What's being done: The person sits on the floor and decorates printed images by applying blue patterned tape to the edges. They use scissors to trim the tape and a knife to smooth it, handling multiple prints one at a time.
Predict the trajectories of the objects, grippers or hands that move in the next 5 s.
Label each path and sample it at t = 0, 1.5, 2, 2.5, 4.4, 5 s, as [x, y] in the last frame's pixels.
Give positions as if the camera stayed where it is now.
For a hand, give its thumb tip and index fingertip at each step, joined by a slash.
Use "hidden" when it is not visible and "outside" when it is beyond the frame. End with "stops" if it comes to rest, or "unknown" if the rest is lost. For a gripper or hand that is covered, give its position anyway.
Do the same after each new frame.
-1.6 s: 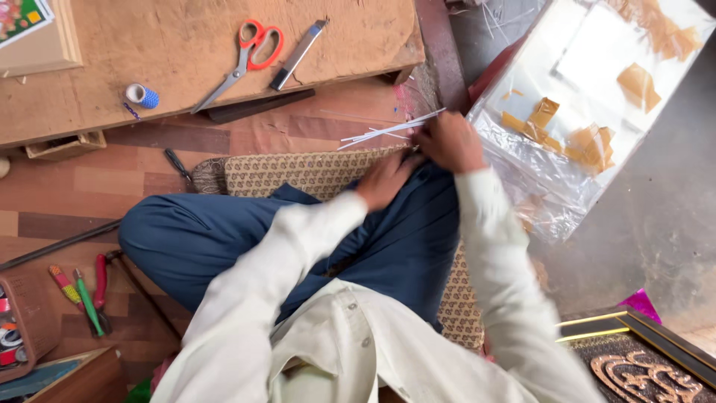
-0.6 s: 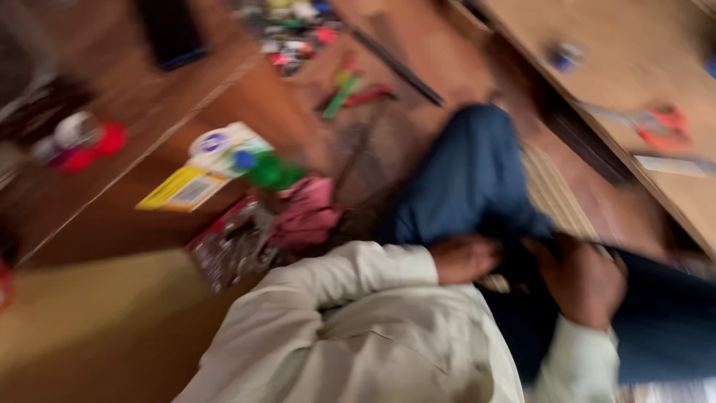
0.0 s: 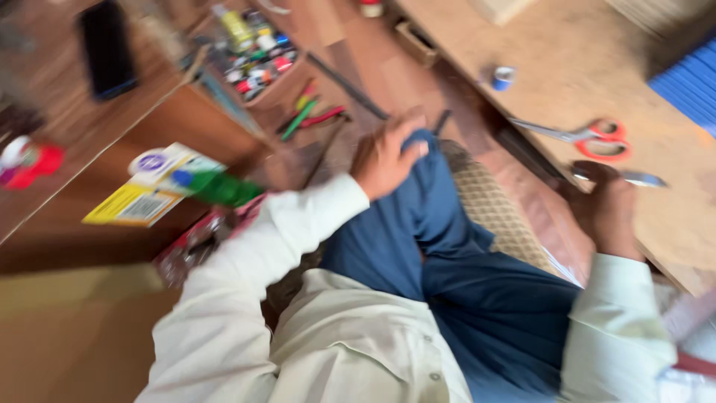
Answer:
orange-handled scissors: [580, 137] [567, 139] [650, 195] [685, 198] stops
metal utility knife: [632, 178] [621, 163] [706, 182] [715, 216] stops
brown backing board: hidden hidden [549, 49] [578, 123] [590, 116] [590, 116]
dark patterned box lid: hidden hidden hidden hidden [300, 19] [597, 153]
small plastic box: hidden hidden hidden hidden [337, 38] [605, 157]
right hand: [559, 183]/[579, 172] [556, 176]/[601, 142] [643, 178]/[671, 168] [551, 195]/[585, 171] [556, 175]/[590, 167] [565, 183]/[644, 172]

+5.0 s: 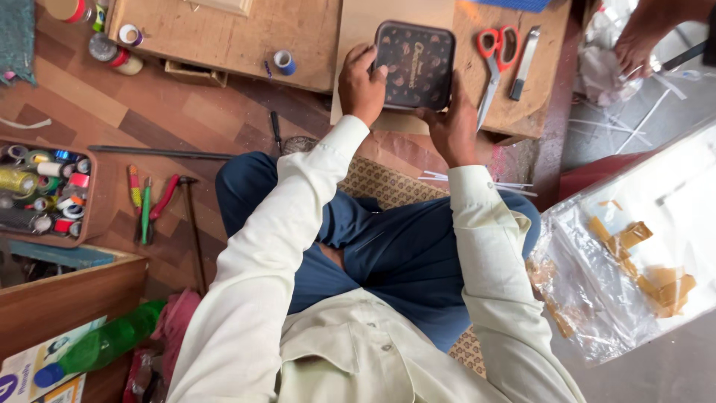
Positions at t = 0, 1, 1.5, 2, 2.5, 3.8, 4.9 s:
brown backing board: [360, 39] [360, 39] [360, 39] [360, 39] [360, 39] [360, 39] [396, 51]
dark patterned box lid: [413, 66] [524, 72] [520, 75] [533, 86] [495, 29] [610, 134] [572, 138]
small plastic box: [412, 76] [446, 67] [446, 67] [446, 67] [446, 67] [612, 147] [563, 147]
small yellow tape roll: hidden hidden [570, 1] outside hidden hidden hidden
left hand: [385, 58]/[377, 35] [410, 50]/[414, 44] outside outside unknown
right hand: [409, 107]/[457, 59] [519, 65]/[487, 67] [512, 65]/[489, 65] [503, 68]/[492, 63] [491, 60]/[498, 39] [670, 124]/[679, 103] [451, 122]/[473, 70]

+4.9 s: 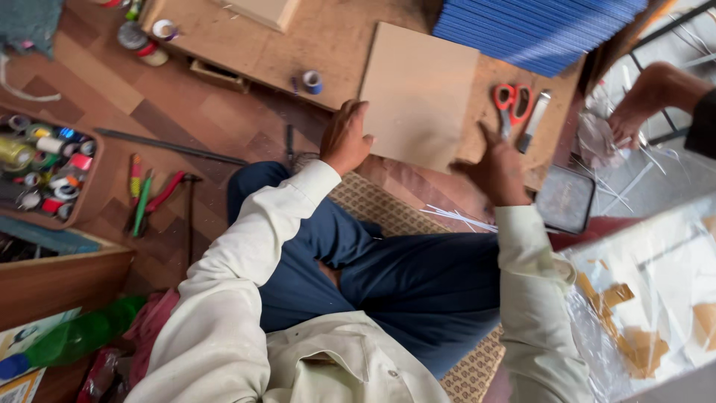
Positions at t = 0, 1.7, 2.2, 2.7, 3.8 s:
brown backing board: [417, 96] [408, 130] [408, 130] hidden hidden
colourful deity print: hidden hidden [397, 93] [427, 119] [414, 121]
right hand: [456, 167]/[483, 124] [451, 169]/[469, 158] [430, 184]/[493, 149] [435, 161]/[438, 155] [423, 197]/[443, 167]

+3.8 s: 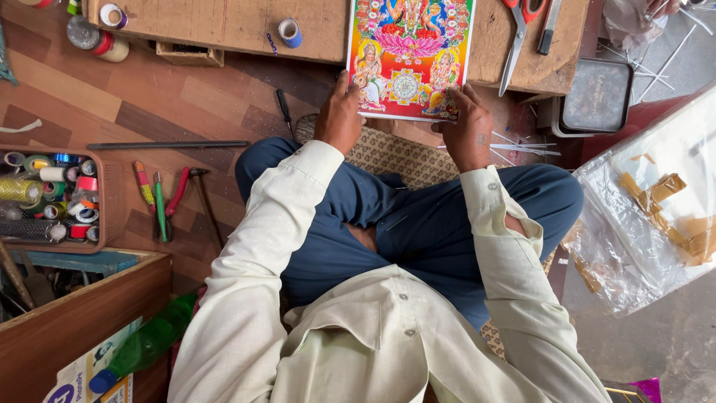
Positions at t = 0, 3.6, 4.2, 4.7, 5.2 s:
colourful deity print: [411, 45] [408, 46] [408, 48] [406, 63] [409, 47]
right hand: [437, 128]/[452, 89] [434, 48]/[468, 5] [432, 50]/outside [441, 121]/[462, 81] [444, 126]/[453, 98]

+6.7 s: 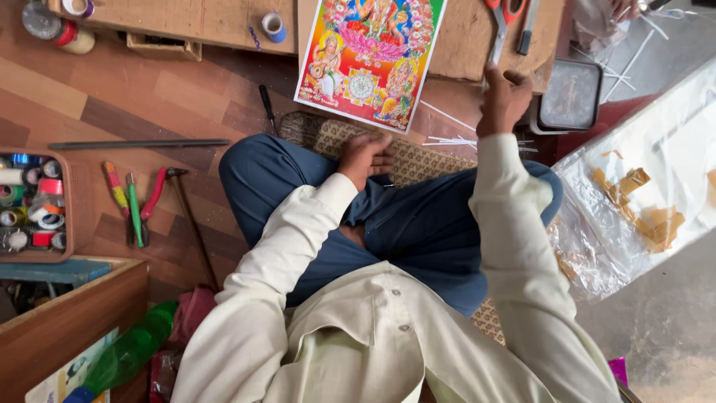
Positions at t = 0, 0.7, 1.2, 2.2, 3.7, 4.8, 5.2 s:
orange-handled scissors: [501, 25] [431, 139] [401, 188] [413, 184] [412, 182] [421, 155] [422, 152]
colourful deity print: [370, 50] [379, 47] [379, 47] [372, 69] [377, 71] [386, 70] [387, 70]
left hand: [393, 138]/[391, 142] [460, 156]/[456, 134] [408, 119]/[415, 125] [404, 121]/[404, 119] [410, 125]/[409, 123] [414, 135]/[414, 133] [414, 137]/[415, 133]
right hand: [483, 66]/[492, 68] [476, 149]/[478, 143] [390, 204]/[401, 175] [412, 187]/[401, 183] [404, 189]/[405, 180] [423, 160]/[413, 163] [423, 158]/[417, 168]

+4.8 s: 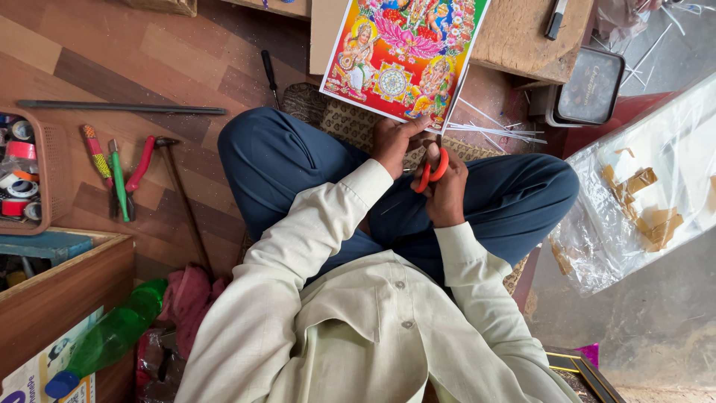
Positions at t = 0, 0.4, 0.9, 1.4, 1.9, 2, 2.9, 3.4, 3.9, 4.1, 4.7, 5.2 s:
orange-handled scissors: [439, 143] [440, 139] [447, 131] [450, 126] [458, 114] [459, 116] [461, 107] [466, 93] [435, 157] [465, 137] [432, 103] [432, 103]
colourful deity print: [405, 45] [406, 46] [411, 52] [413, 53] [411, 62] [411, 62] [404, 67] [403, 67] [384, 25] [384, 4] outside [386, 2]
trimmed white paper strip: hidden hidden hidden hidden hidden hidden hidden [482, 59] [482, 59] [482, 59] [503, 51] [499, 69]
left hand: [425, 119]/[424, 116] [425, 121]/[426, 116] [424, 130]/[423, 121] [427, 133]/[426, 126] [425, 141]/[424, 128] [425, 140]/[424, 126] [421, 147]/[419, 131] [418, 147]/[418, 138] [420, 90]/[417, 94] [434, 75]/[434, 77] [335, 78]/[327, 19] [338, 82]/[334, 33]
right hand: [435, 147]/[423, 148] [435, 144]/[426, 154] [447, 132]/[433, 143] [445, 129]/[433, 135] [456, 116]/[442, 127] [454, 117]/[441, 129] [461, 103]/[447, 116] [464, 90]/[453, 104] [435, 153]/[427, 162] [454, 121]/[447, 128] [443, 79]/[450, 69] [446, 59]/[449, 58]

